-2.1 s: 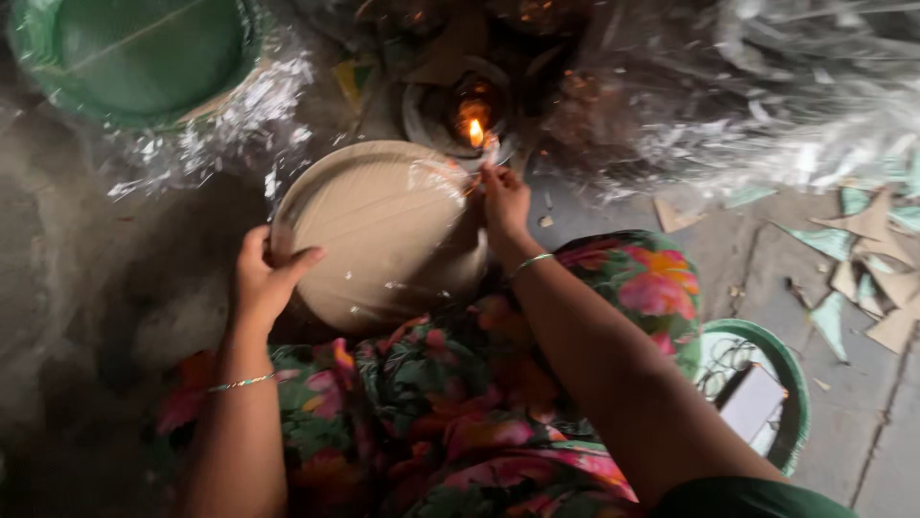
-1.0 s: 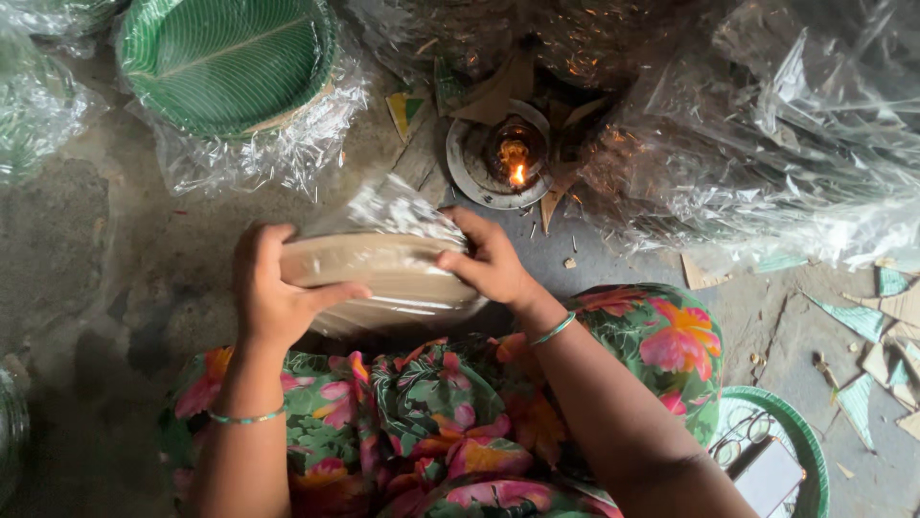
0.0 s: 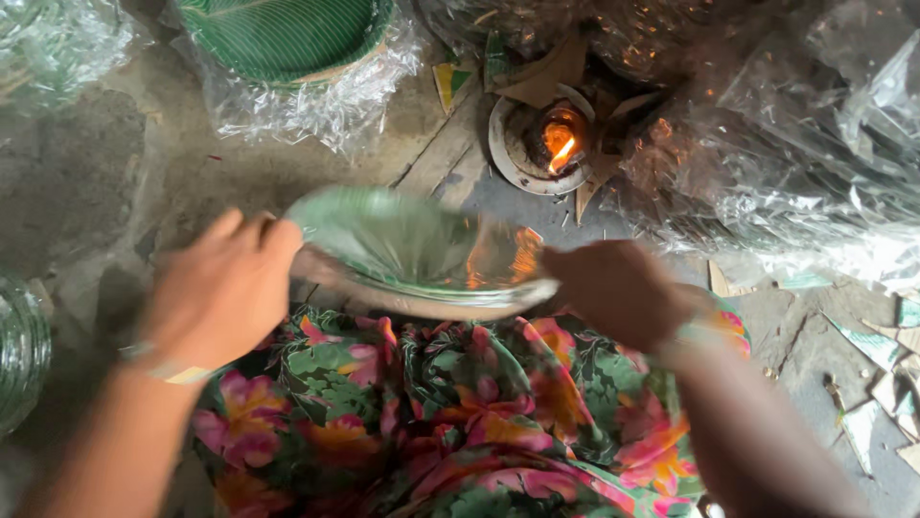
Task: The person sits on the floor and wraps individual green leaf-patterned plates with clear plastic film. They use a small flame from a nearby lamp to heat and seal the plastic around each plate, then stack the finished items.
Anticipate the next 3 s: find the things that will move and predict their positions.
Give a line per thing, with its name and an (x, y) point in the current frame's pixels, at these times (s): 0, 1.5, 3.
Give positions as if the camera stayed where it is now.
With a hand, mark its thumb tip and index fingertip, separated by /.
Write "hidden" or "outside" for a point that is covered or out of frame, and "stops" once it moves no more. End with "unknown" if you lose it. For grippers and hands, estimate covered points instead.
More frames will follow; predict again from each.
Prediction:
plastic-wrapped pack of green leaf-patterned plates: (420, 256) (434, 239) (454, 240)
left hand: (268, 262)/(272, 251) (357, 161)/(352, 166) (399, 229)/(374, 215)
right hand: (574, 267)/(555, 249) (533, 186)/(547, 180) (548, 169)/(547, 176)

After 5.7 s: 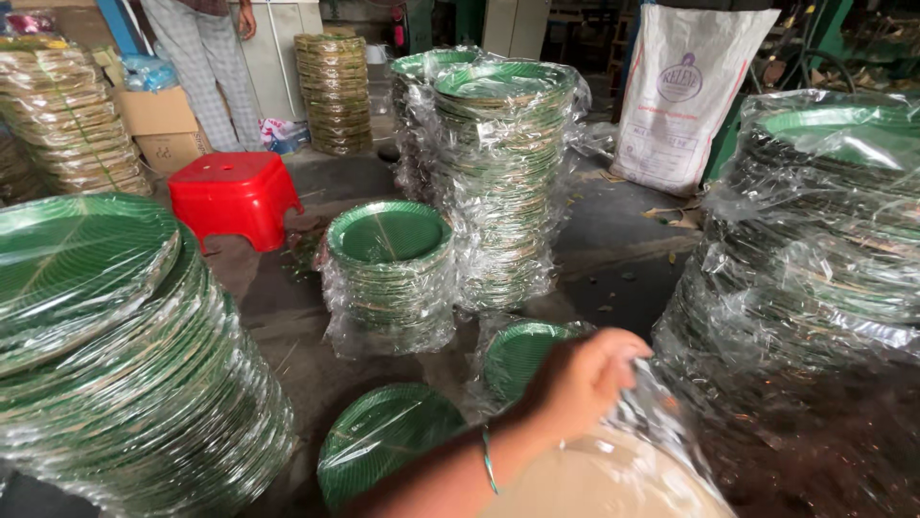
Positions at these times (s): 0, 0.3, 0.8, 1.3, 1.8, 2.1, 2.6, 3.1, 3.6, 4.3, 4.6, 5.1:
plastic-wrapped pack of green leaf-patterned plates: (604, 482) outside outside outside outside (691, 460) outside outside outside outside outside outside
left hand: (612, 365)/(631, 351) (518, 392)/(533, 386) outside outside outside (552, 423)/(549, 424) (554, 491)/(555, 486) outside (585, 515)/(583, 510) (512, 491)/(506, 516) outside outside

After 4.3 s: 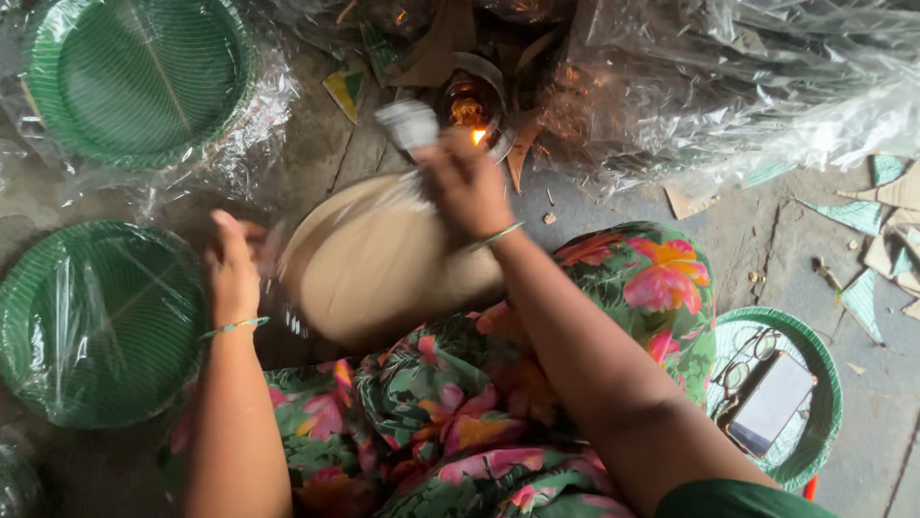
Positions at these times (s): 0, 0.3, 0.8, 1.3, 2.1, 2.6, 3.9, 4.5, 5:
plastic-wrapped pack of green leaf-patterned plates: (385, 262) (397, 247) (355, 279) (336, 305) (311, 224) (316, 226) (390, 237) (356, 252) (385, 268)
left hand: (229, 217)/(257, 234) (327, 273)/(298, 250) (344, 254)/(317, 246) (357, 305)/(328, 273) (262, 294)/(212, 249) (261, 324)/(259, 322) (291, 195)/(288, 206) (240, 191)/(237, 198) (346, 173)/(345, 171)
right hand: (427, 159)/(426, 160) (477, 151)/(474, 155) (410, 178)/(394, 172) (311, 249)/(309, 202) (401, 280)/(410, 277) (450, 269)/(447, 256) (456, 158)/(454, 152) (432, 199)/(434, 181) (388, 198)/(388, 191)

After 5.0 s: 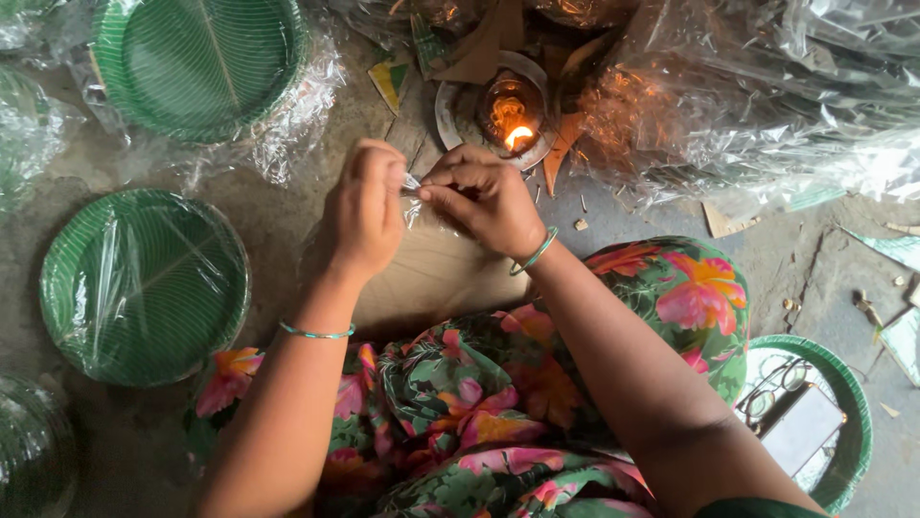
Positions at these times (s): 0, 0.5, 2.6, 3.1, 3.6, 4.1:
plastic-wrapped pack of green leaf-patterned plates: (424, 266) (449, 237) (70, 313) stops
plastic-wrapped pack of green leaf-patterned plates: (198, 55) (198, 55) hidden (314, 214) (385, 197) (372, 186)
left hand: (390, 168)/(389, 165) (371, 245)/(347, 238) unknown
right hand: (428, 196)/(429, 189) (514, 148)/(511, 157) (428, 228)/(423, 207) (468, 99)/(459, 107) (482, 243)/(489, 231) (447, 236)/(460, 243)

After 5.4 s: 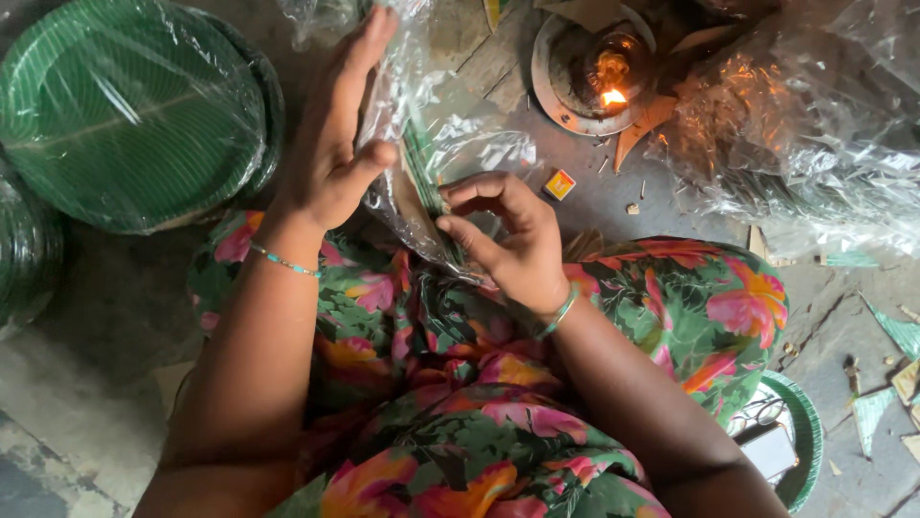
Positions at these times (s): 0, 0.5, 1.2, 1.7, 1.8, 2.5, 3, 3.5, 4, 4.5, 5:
plastic-wrapped pack of green leaf-patterned plates: (420, 173) (419, 160) (430, 154) (437, 157) (438, 158) (402, 123) (440, 116) (429, 105) (569, 210) (433, 133) (489, 172)
left hand: (401, 161)/(371, 22) (444, 173)/(385, 25) (450, 167)/(396, 26) (446, 169)/(398, 34) (446, 169)/(402, 38) (319, 105)/(306, 73) (333, 179)/(303, 168) (351, 159)/(357, 170) outside (334, 6)/outside (470, 54)/(464, 51)
right hand: (452, 223)/(466, 200) (472, 204)/(483, 191) (461, 218)/(473, 189) (470, 213)/(481, 185) (472, 212)/(481, 187) (438, 230)/(418, 195) (491, 187)/(502, 168) (506, 181)/(502, 182) (826, 36)/outside (565, 89)/(563, 99) (584, 116)/(590, 111)

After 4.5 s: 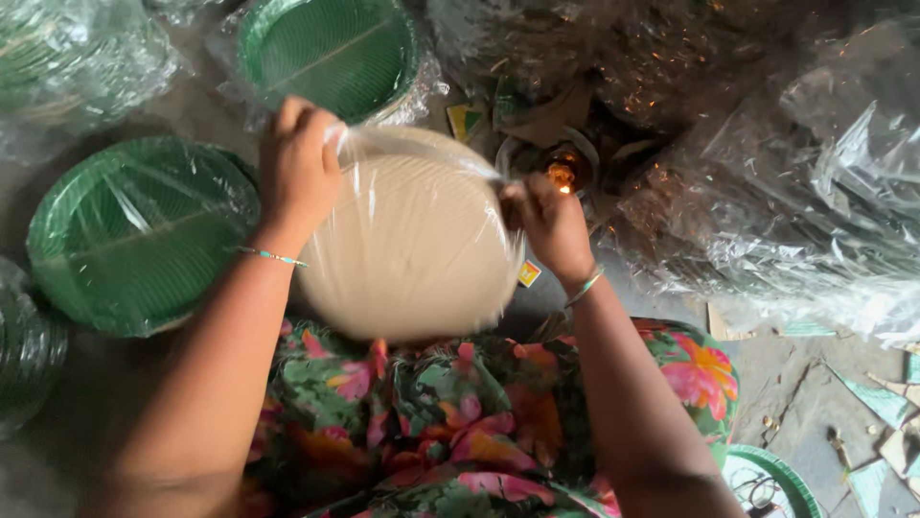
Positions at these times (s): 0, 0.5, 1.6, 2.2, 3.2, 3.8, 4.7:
plastic-wrapped pack of green leaf-patterned plates: (410, 235) (465, 263) (427, 285) (436, 258) (412, 266) (401, 219) (476, 85)
left hand: (328, 142)/(326, 133) (444, 168)/(439, 165) (342, 160)/(356, 185) (376, 249)/(359, 219) (346, 250)/(325, 212) (347, 270)/(328, 222) (313, 110)/(320, 120)
right hand: (517, 196)/(518, 203) (544, 213)/(550, 209) (386, 216)/(385, 197) (550, 212)/(546, 219) (481, 267)/(482, 246) (475, 265)/(481, 253) (558, 163)/(547, 176)

